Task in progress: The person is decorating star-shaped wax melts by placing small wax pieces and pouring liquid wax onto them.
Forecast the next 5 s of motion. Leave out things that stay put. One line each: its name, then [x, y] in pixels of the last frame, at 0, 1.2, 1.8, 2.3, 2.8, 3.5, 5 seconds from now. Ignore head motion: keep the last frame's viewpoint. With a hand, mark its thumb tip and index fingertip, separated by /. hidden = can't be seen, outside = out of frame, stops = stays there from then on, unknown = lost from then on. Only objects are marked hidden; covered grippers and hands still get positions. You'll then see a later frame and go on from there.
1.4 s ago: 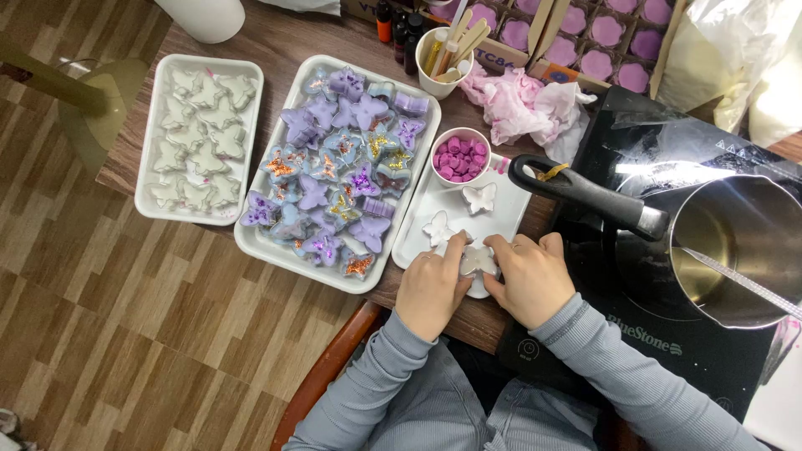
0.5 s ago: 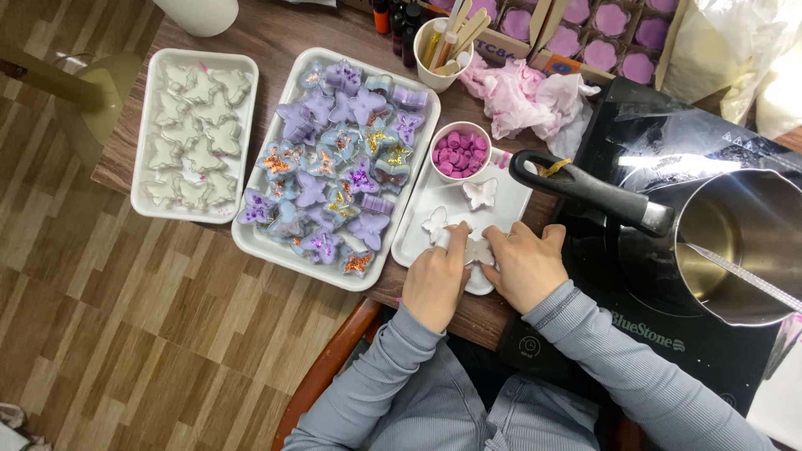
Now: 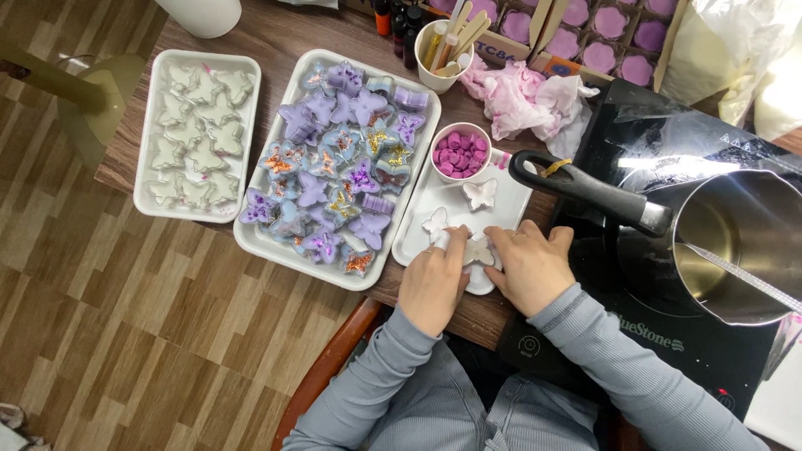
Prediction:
curved metal tweezers: hidden outside outside outside [794, 317] outside [526, 243]
left hand: [466, 273]/[463, 229] [746, 385]/[758, 363] outside outside outside outside [515, 287]/[511, 250]
right hand: [487, 270]/[490, 231] [738, 366]/[751, 342] outside [795, 334]/outside [791, 328]/[794, 336] outside [528, 269]/[540, 238]

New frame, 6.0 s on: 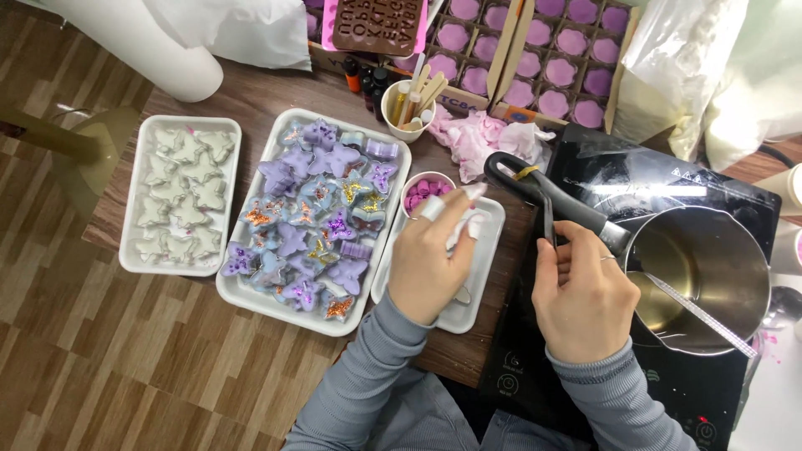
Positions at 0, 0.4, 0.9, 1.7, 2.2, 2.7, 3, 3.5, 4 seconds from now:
curved metal tweezers: [548, 218] [498, 242] [492, 243] [470, 254] [459, 259] [463, 264] [454, 271] [458, 265] [464, 265]
paper cup of magenta wax pieces: [427, 194] [428, 201] [431, 203] [395, 234] [409, 255] [418, 265] [410, 267] stops
left hand: [470, 225]/[469, 193] [437, 234]/[399, 185] [445, 230]/[394, 168] [419, 260]/[346, 197] [428, 281]/[377, 226] [430, 289]/[386, 236] [422, 294]/[387, 238] [424, 291]/[401, 242] [415, 294]/[398, 246]
right hand: [544, 241]/[558, 227] [499, 258]/[510, 241] [491, 261]/[501, 243] [439, 297]/[441, 293] [459, 268]/[463, 257] [477, 278]/[480, 262] [461, 280]/[461, 264] [464, 275]/[463, 259] [469, 274]/[467, 258]

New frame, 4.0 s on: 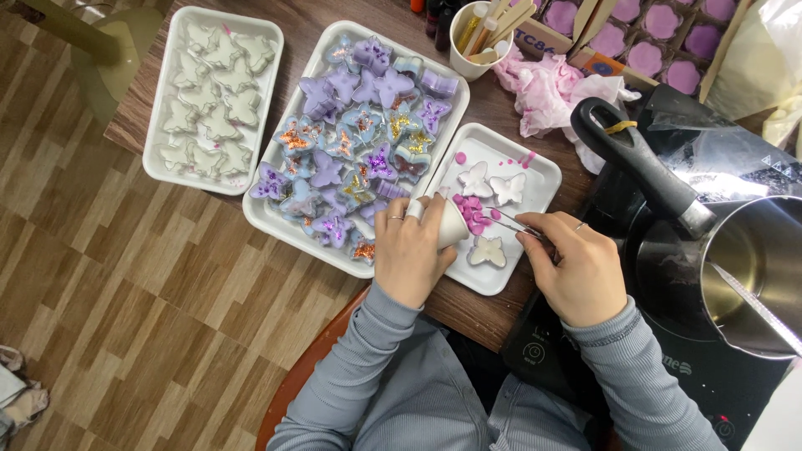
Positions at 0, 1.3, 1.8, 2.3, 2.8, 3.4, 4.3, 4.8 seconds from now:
curved metal tweezers: [516, 225] [516, 226] [517, 228] [491, 245] [487, 237] [504, 227] [519, 226] [525, 240]
left hand: [449, 251]/[440, 196] [443, 246]/[428, 187] [464, 234]/[436, 178] [439, 253]/[448, 200] [436, 232]/[460, 204] [426, 238]/[445, 200] [470, 242]/[433, 169] [484, 238]/[426, 185]
right hand: [520, 236]/[521, 219] [521, 236]/[522, 221] [527, 240]/[529, 222] [489, 255]/[484, 233] [490, 246]/[489, 230] [507, 237]/[509, 224] [525, 242]/[535, 222] [530, 254]/[538, 234]

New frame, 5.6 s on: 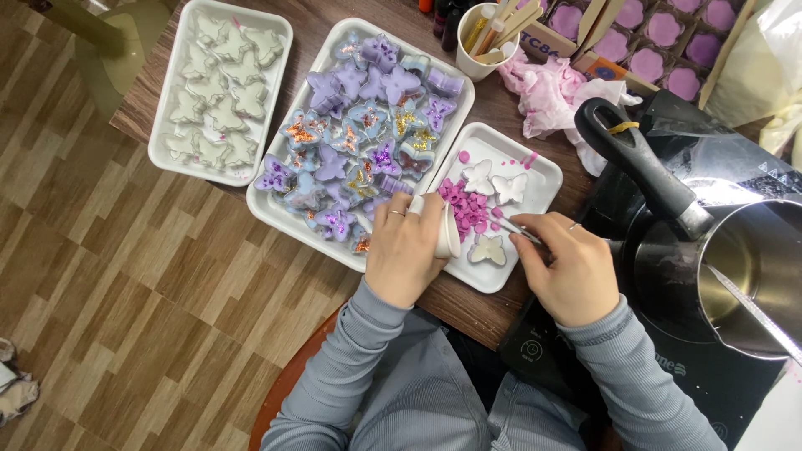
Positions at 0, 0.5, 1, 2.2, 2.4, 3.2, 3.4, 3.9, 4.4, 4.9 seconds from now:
curved metal tweezers: [519, 231] [512, 233] [525, 228] [559, 224] [551, 226] [557, 213] [552, 197] [551, 169] stops
paper cup of magenta wax pieces: [444, 229] [457, 231] [454, 225] [459, 218] [455, 212] [496, 158] [509, 148] [525, 109] [527, 102] [521, 96]
left hand: [443, 252]/[439, 200] [444, 225]/[448, 216] [441, 224]/[451, 200] [473, 228]/[447, 178] [476, 237]/[443, 176] [500, 192]/[478, 121] [504, 180]/[490, 109] [515, 143]/[505, 69] [515, 141]/[506, 67] [509, 133]/[495, 70]
right hand: [513, 239]/[515, 221] [511, 242]/[514, 226] [527, 237]/[530, 226] [554, 231]/[570, 215] [545, 233]/[560, 216] [552, 221]/[567, 204] [546, 204]/[565, 187] [539, 172]/[555, 156] stops

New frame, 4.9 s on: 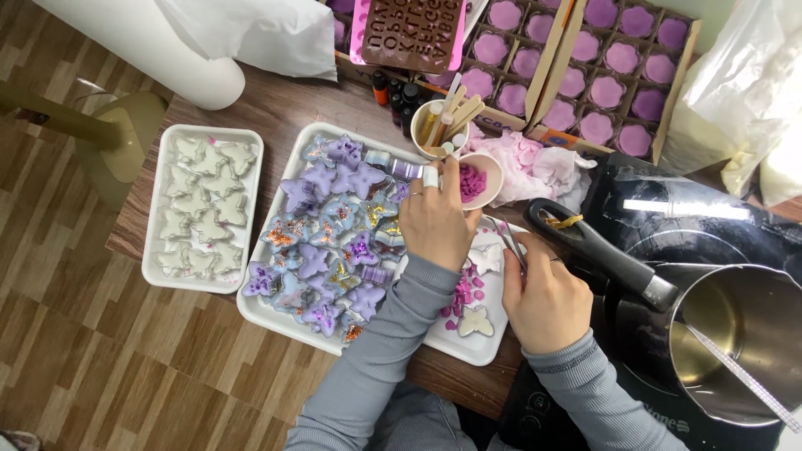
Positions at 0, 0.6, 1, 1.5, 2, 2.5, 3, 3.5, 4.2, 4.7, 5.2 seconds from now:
butterfly mold filled with cream wax: [475, 322] [475, 322] [475, 322] [475, 322] [475, 322] [468, 317] [466, 321] [462, 320] [434, 312] [435, 315] [460, 322]
curved metal tweezers: [514, 246] [504, 251] [489, 287] [508, 304] [510, 302] [510, 302] [508, 302] [504, 302] [493, 310] [482, 320] [476, 332]
left hand: [475, 207]/[450, 156] [465, 222]/[441, 174] [443, 283]/[431, 253] [449, 341]/[443, 309] [456, 340]/[454, 305] [460, 335]/[453, 298] [460, 334]/[454, 301] [456, 337]/[448, 302] [434, 332]/[418, 294] [434, 334]/[416, 298] [453, 341]/[432, 299]
right hand: [506, 252]/[516, 237] [507, 263]/[514, 249] [502, 298]/[494, 282] [512, 313]/[506, 294] [510, 309]/[517, 297] [513, 310]/[519, 298] [510, 308]/[518, 296] [506, 310]/[513, 296] [494, 317]/[499, 302] [486, 328]/[490, 315] [482, 338]/[483, 325]

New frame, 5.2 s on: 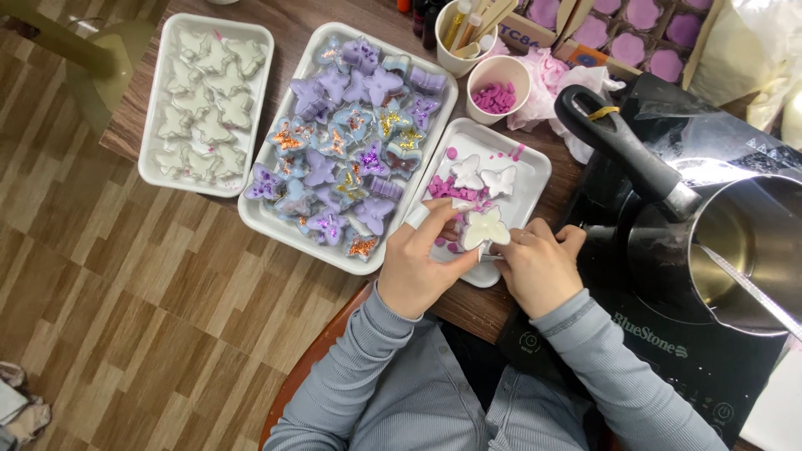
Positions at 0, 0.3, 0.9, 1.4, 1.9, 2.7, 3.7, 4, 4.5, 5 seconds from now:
butterfly mold filled with cream wax: [484, 229] [500, 235] [671, 292] [760, 290] [761, 257] [745, 240] [774, 258] stops
curved metal tweezers: [493, 257] [461, 257] [495, 257] [533, 257] stops
long metal spoon: [747, 286] [747, 286] [747, 286] [732, 268] [702, 260] [732, 263] outside outside outside outside
left hand: [475, 249]/[457, 204] [489, 256]/[473, 210] [634, 313]/[643, 241] [702, 307]/[726, 249] [710, 273]/[725, 219] [697, 258]/[707, 203] [730, 276]/[744, 221] [735, 277]/[747, 221] [742, 277]/[752, 219] [729, 276]/[746, 219]
right hand: [498, 263]/[499, 251] [499, 265]/[501, 250] [657, 304]/[677, 283] outside [788, 308]/outside outside outside unknown

